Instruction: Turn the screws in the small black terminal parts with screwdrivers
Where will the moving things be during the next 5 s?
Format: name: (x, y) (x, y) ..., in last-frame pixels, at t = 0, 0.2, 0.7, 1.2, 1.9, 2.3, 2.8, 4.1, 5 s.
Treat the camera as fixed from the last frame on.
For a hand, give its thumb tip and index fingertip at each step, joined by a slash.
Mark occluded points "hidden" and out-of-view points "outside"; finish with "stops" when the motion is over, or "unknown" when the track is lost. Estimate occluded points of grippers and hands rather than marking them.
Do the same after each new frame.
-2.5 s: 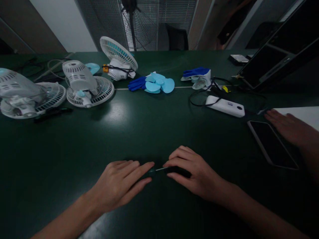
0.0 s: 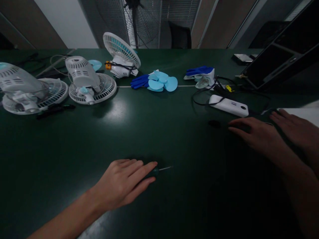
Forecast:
small black plastic housing: (214, 123) (214, 123) (214, 123) (214, 123) (215, 125) (214, 122) (216, 122) (196, 136) (181, 166)
tiny green circuit board: hidden hidden hidden hidden hidden hidden hidden (194, 135) (175, 166)
right hand: (230, 128)/(230, 125) (235, 128)/(234, 127) (238, 126)/(241, 127) (233, 125)/(236, 122) (221, 128)/(216, 123) (217, 123)/(216, 118) (215, 124)/(214, 119) (197, 141)/(194, 134) (178, 168)/(172, 165)

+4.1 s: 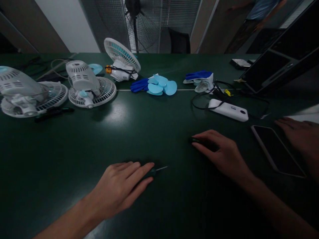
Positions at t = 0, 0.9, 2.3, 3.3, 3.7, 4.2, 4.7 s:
small black plastic housing: (196, 141) (180, 172) (198, 145) (221, 125) stops
tiny green circuit board: (193, 139) (174, 172) hidden hidden hidden hidden hidden
left hand: (147, 181)/(153, 165) (149, 183)/(157, 170) (142, 180)/(150, 164) stops
right hand: (196, 145)/(193, 138) (177, 174)/(171, 170) (200, 149)/(194, 143) unknown

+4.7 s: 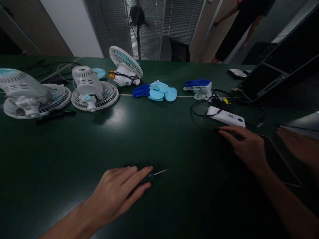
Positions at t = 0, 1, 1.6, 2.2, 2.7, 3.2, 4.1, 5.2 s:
green-handled screwdriver: (149, 177) (150, 177) (150, 177) (150, 176) (148, 186) (149, 185) (150, 179) (150, 178)
small black plastic housing: (220, 131) (221, 131) (221, 131) (197, 146) (178, 182) (178, 180) (176, 180) (174, 177)
tiny green circuit board: hidden hidden hidden hidden (171, 181) (171, 180) hidden (173, 224)
left hand: (145, 185)/(152, 169) (145, 186)/(152, 169) (145, 186)/(151, 169) (145, 184)/(153, 169) (144, 190)/(153, 179) (146, 190)/(154, 179) (145, 187)/(153, 170) (145, 186)/(152, 170)
right hand: (223, 132)/(222, 128) (221, 130)/(223, 128) (221, 131)/(223, 128) (197, 150)/(193, 144) (172, 189)/(165, 181) (173, 188)/(170, 180) (173, 189)/(170, 179) (181, 217)/(177, 215)

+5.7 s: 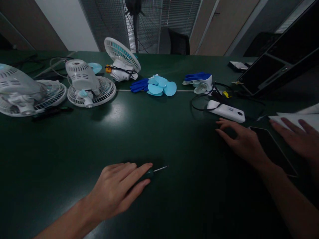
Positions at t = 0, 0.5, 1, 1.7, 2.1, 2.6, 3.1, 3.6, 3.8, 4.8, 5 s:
green-handled screwdriver: (149, 173) (148, 174) (148, 174) (149, 174) (149, 174) (149, 174) (148, 174) (148, 178) (147, 179) (147, 168) (145, 166)
small black plastic housing: (226, 131) (226, 124) (226, 122) (226, 123) (226, 123) (225, 123) (215, 127) (176, 172) (176, 171) (173, 176) (164, 176)
tiny green circuit board: hidden hidden hidden hidden hidden hidden hidden (170, 172) (170, 172) (152, 184) (150, 185)
left hand: (145, 181)/(151, 165) (144, 181)/(151, 165) (144, 182)/(151, 166) (144, 181)/(151, 166) (145, 182)/(152, 166) (145, 181)/(151, 166) (145, 182)/(152, 166) (143, 183)/(152, 172) (143, 183)/(152, 173) (143, 175)/(149, 160) (142, 172)/(148, 159)
right hand: (218, 132)/(219, 131) (227, 126)/(229, 124) (230, 125)/(232, 118) (230, 123)/(227, 118) (227, 125)/(225, 119) (227, 125)/(226, 120) (215, 129)/(214, 122) (176, 176)/(165, 159) (175, 177)/(165, 159) (172, 182)/(160, 169) (164, 197)/(151, 183)

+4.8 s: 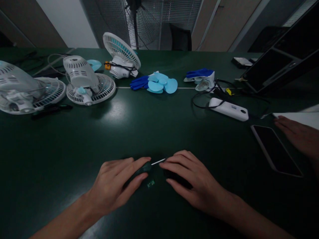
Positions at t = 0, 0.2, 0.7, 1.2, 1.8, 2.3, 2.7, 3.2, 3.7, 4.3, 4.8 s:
small black plastic housing: (172, 175) (163, 175) (207, 134) (230, 127) (229, 125) (229, 125) (228, 125) (230, 125) (229, 124) (225, 124) (228, 127)
tiny green circuit board: (151, 184) (149, 185) (191, 133) hidden hidden hidden hidden hidden hidden hidden hidden
right hand: (171, 181)/(159, 168) (163, 196)/(150, 182) (203, 142)/(192, 133) (222, 127)/(221, 124) (235, 121)/(235, 119) (233, 123)/(233, 119) (230, 124)/(230, 120) (233, 123)/(231, 121) (231, 124)/(229, 121) (225, 126)/(224, 120) (224, 128)/(220, 121)

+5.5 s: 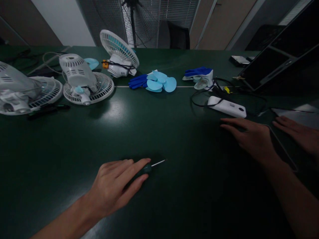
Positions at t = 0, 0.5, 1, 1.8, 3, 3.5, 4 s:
green-handled screwdriver: (147, 169) (146, 168) (147, 168) (147, 177) hidden hidden hidden
small black plastic housing: (227, 124) (225, 122) (214, 125) (174, 171) (200, 132) (212, 121) (212, 121)
left hand: (142, 175)/(149, 160) (143, 175)/(149, 160) (143, 175)/(149, 160) (141, 180)/(151, 171) unknown
right hand: (223, 126)/(221, 120) (224, 124)/(222, 116) (212, 129)/(216, 112) (176, 175)/(161, 154) (203, 136)/(198, 129) (224, 133)/(222, 120) (227, 137)/(228, 135)

